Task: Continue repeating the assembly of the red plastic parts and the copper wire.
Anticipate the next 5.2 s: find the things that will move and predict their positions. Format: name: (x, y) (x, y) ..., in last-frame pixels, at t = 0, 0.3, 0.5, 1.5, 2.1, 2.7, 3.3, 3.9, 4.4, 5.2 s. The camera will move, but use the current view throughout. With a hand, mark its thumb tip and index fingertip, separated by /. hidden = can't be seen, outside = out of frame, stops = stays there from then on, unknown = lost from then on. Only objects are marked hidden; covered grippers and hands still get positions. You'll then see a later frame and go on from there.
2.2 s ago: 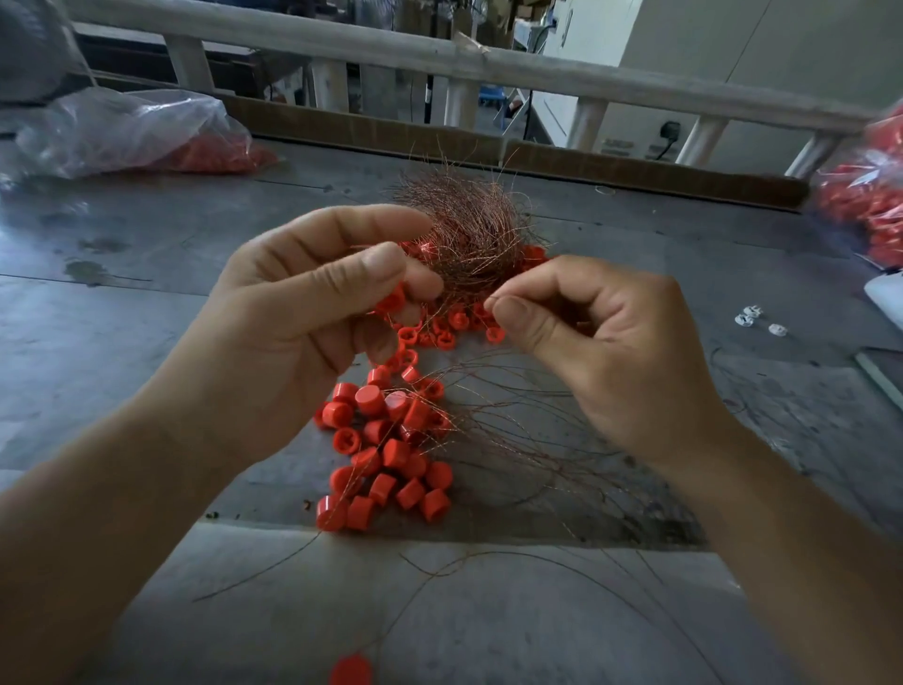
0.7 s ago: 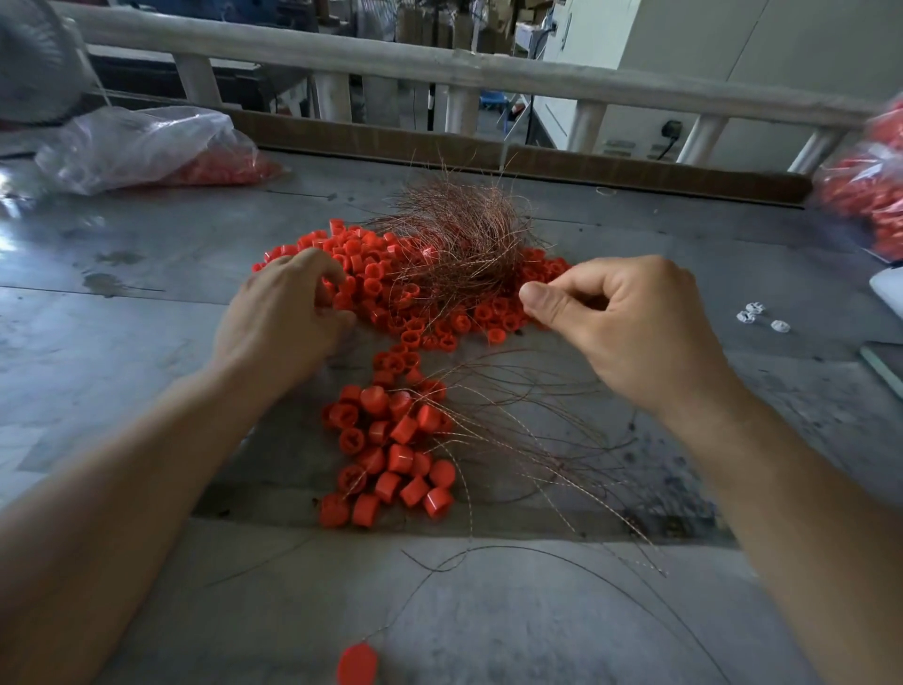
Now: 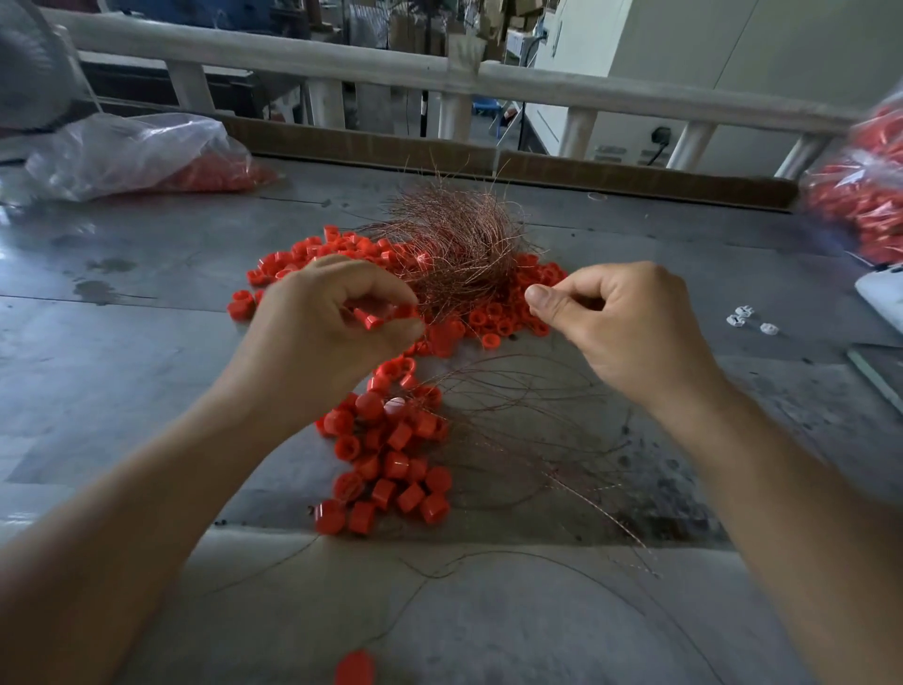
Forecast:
red plastic cap: hidden hidden hidden (417, 342) (434, 319) (454, 326) (471, 322) (469, 322) (464, 324) (439, 296)
thin copper wire strand: hidden hidden hidden (548, 222) (518, 268) (484, 321) (492, 324) (494, 328) (491, 331) (470, 334)
left hand: (425, 330)/(427, 307) (435, 341)/(437, 314) (442, 341)/(443, 315) (442, 353)/(441, 326) (449, 355)/(464, 298) (473, 371)/(480, 319) (459, 356)/(491, 293) (454, 351)/(488, 295) (459, 352)/(483, 302) (426, 332)/(458, 295)
right hand: (521, 284)/(528, 312) (508, 295)/(517, 320) (506, 298)/(515, 323) (567, 248)/(573, 217) (642, 186)/(653, 142) (479, 323)/(487, 314) (476, 335)/(489, 331) (479, 336)/(495, 333) (484, 339)/(484, 334) (450, 390)/(467, 339)

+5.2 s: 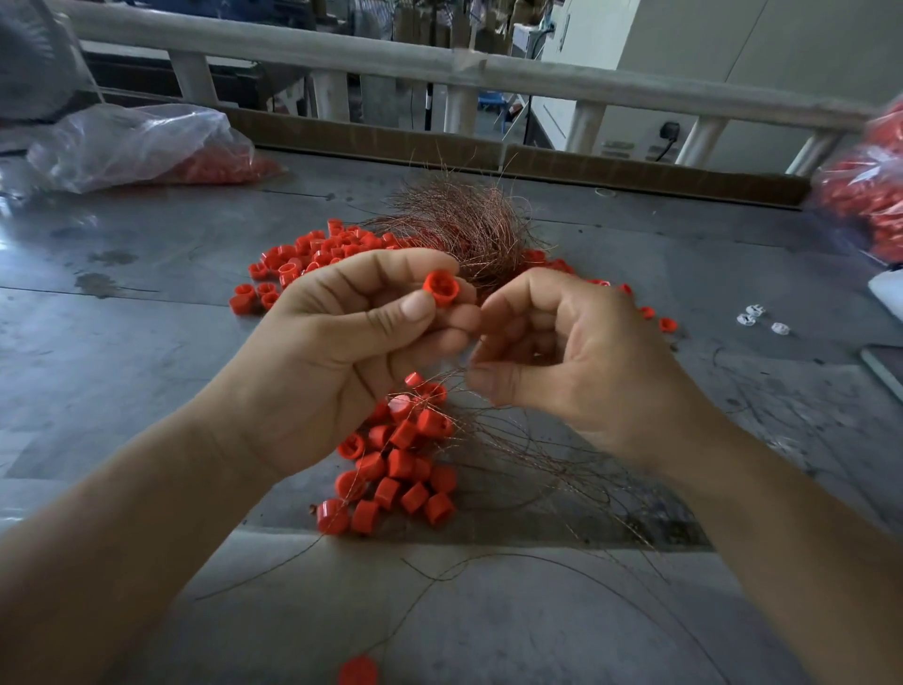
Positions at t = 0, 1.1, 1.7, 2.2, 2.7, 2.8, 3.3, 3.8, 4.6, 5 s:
red plastic cap: (442, 288) (460, 320) (466, 324) (462, 333) (458, 331) (459, 333) (454, 334) (465, 348) (475, 366) (478, 370)
small red plastic insert: hidden hidden (564, 324) (519, 312) (496, 311) (498, 310) (476, 328) (475, 347) (482, 366) (485, 369)
thin copper wire strand: (473, 328) (501, 388) (513, 400) (504, 388) (496, 391) (495, 391) hidden hidden hidden hidden
left hand: (427, 325)/(460, 288) (448, 348)/(494, 314) (453, 351)/(492, 322) (449, 356)/(489, 326) (451, 354)/(474, 328) (453, 357)/(480, 333) (454, 358)/(476, 331) (465, 372)/(485, 349) (470, 392)/(497, 379) (476, 390)/(499, 362)
right hand: (452, 385)/(470, 333) (583, 292)/(578, 292) (547, 328)/(551, 309) (500, 343)/(491, 291) (491, 338)/(483, 287) (487, 343)/(477, 290) (471, 352)/(461, 303) (462, 363)/(458, 323) (463, 384)/(467, 346) (464, 389)/(448, 317)

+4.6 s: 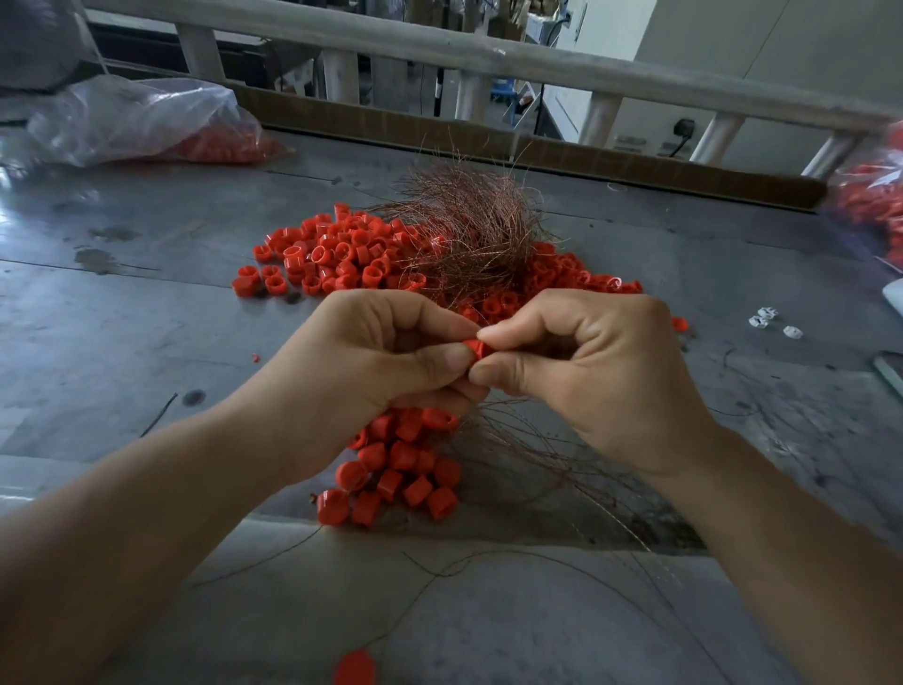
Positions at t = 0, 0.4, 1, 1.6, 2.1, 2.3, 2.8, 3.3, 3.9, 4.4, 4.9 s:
red plastic cap: (474, 349) (477, 353) (488, 365) (486, 364) (489, 342) (484, 343) (486, 358) (491, 350) (477, 366) (478, 339) (362, 282)
left hand: (468, 376)/(496, 363) (474, 373)/(499, 345) (491, 401)/(495, 337) (523, 415)/(524, 277) (490, 363)/(526, 290) (497, 353)/(511, 315) (477, 386)/(520, 355) (483, 371)/(466, 303) (529, 392)/(521, 239) (510, 359)/(516, 265) (353, 266)/(395, 272)
right hand: (460, 368)/(466, 328) (461, 372)/(447, 297) (460, 372)/(464, 358) (444, 373)/(459, 368) (484, 380)/(485, 325) unknown

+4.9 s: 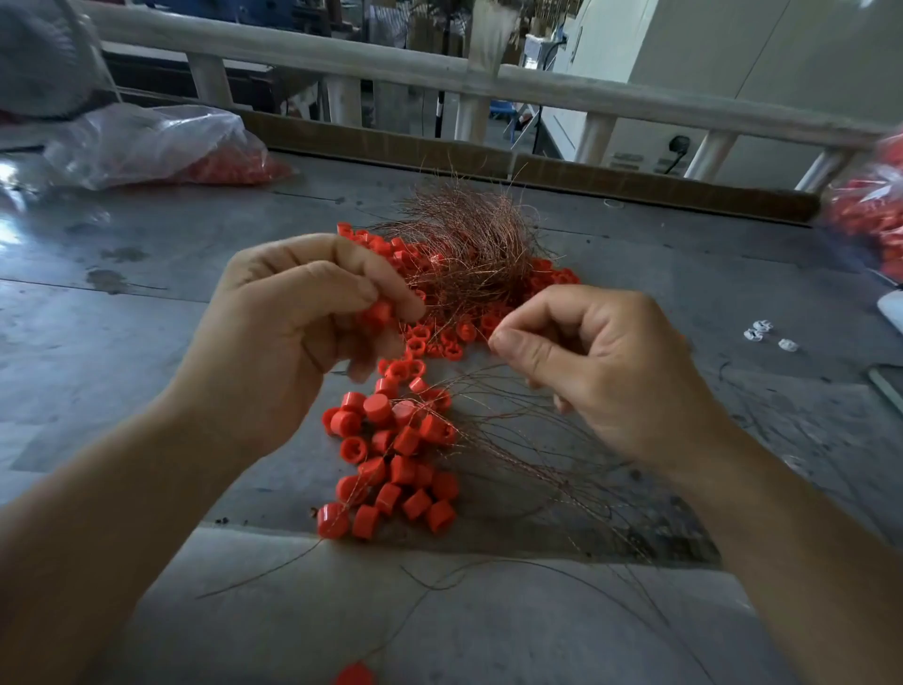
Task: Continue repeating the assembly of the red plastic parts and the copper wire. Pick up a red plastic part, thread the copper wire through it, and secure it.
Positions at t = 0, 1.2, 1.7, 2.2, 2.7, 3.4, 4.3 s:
left hand: (366, 299)/(407, 306) (374, 299)/(383, 285) (403, 311)/(410, 300) (411, 325)/(417, 306) (416, 333)/(425, 313) (507, 369)/(483, 357) (441, 349)/(468, 289)
right hand: (482, 337)/(488, 354) (519, 327)/(499, 309) (521, 297)/(515, 269) (508, 305)/(509, 263) (535, 296)/(532, 274) (462, 364)/(483, 317) (520, 300)/(520, 300)

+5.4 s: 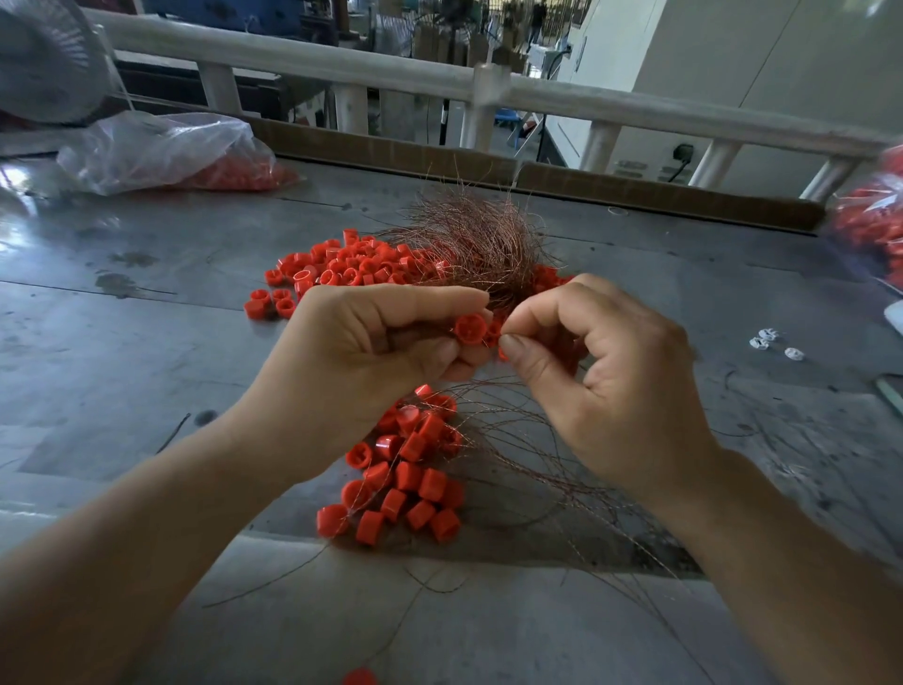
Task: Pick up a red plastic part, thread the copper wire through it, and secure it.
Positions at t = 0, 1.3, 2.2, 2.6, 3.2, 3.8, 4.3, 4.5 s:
red plastic cap: (471, 329) (467, 319) (472, 335) (467, 331) (465, 344) (466, 349) (473, 353) (474, 356)
small red plastic insert: hidden hidden hidden hidden (488, 338) (482, 348) (481, 352) (482, 356)
thin copper wire strand: (497, 336) (492, 335) (522, 395) (517, 395) (501, 404) hidden hidden hidden
left hand: (459, 357)/(493, 292) (448, 352)/(488, 309) (478, 375)/(501, 322) (480, 362)/(492, 318) (457, 369)/(493, 327) (465, 374)/(495, 347) (468, 379)/(495, 354) (471, 383)/(489, 344)
right hand: (501, 332)/(501, 339) (490, 345)/(494, 332) (576, 324)/(567, 303) (579, 322)/(585, 324) (483, 366)/(476, 319) (467, 374)/(464, 333) (468, 367)/(469, 318) (468, 368)/(472, 315)

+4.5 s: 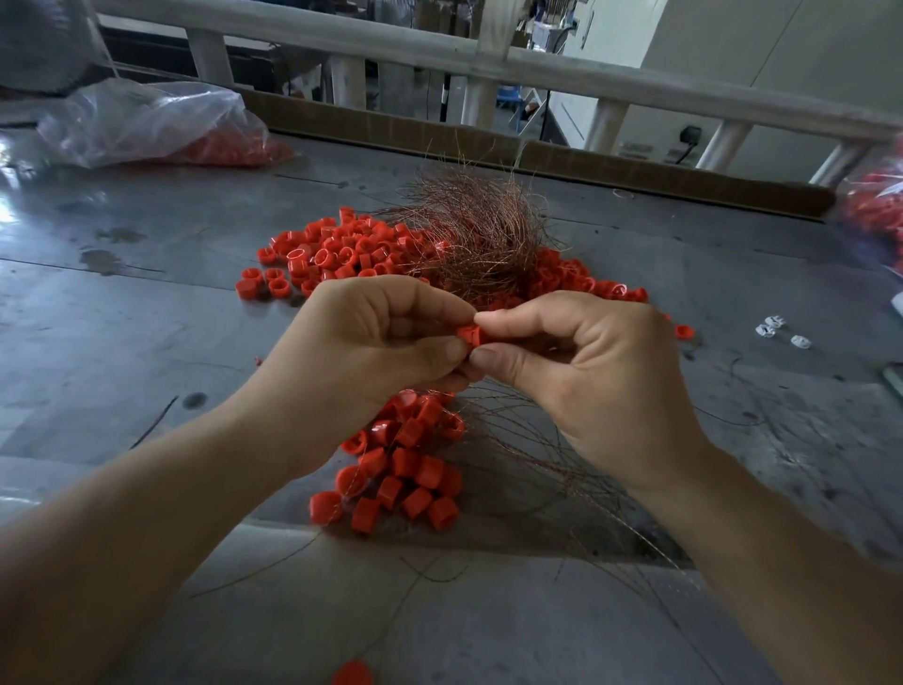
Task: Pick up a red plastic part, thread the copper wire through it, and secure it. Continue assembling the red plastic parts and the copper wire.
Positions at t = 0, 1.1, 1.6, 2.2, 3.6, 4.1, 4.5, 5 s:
red plastic cap: (468, 336) (494, 370) (462, 339) (424, 303) hidden hidden hidden hidden
thin copper wire strand: hidden hidden hidden (493, 305) (478, 371) hidden hidden hidden
left hand: (465, 365)/(485, 324) (520, 404)/(521, 310) (508, 400)/(518, 288) (436, 319)/(462, 265) (342, 287)/(365, 282) (350, 310)/(349, 275) (349, 285)/(338, 292) (373, 271)/(379, 263)
right hand: (462, 349)/(467, 293) (459, 386)/(455, 371) (453, 387)/(453, 360) (503, 315)/(504, 301) (474, 383)/(481, 390) (536, 304)/(544, 326) (531, 322)/(549, 342) (519, 315)/(512, 288)

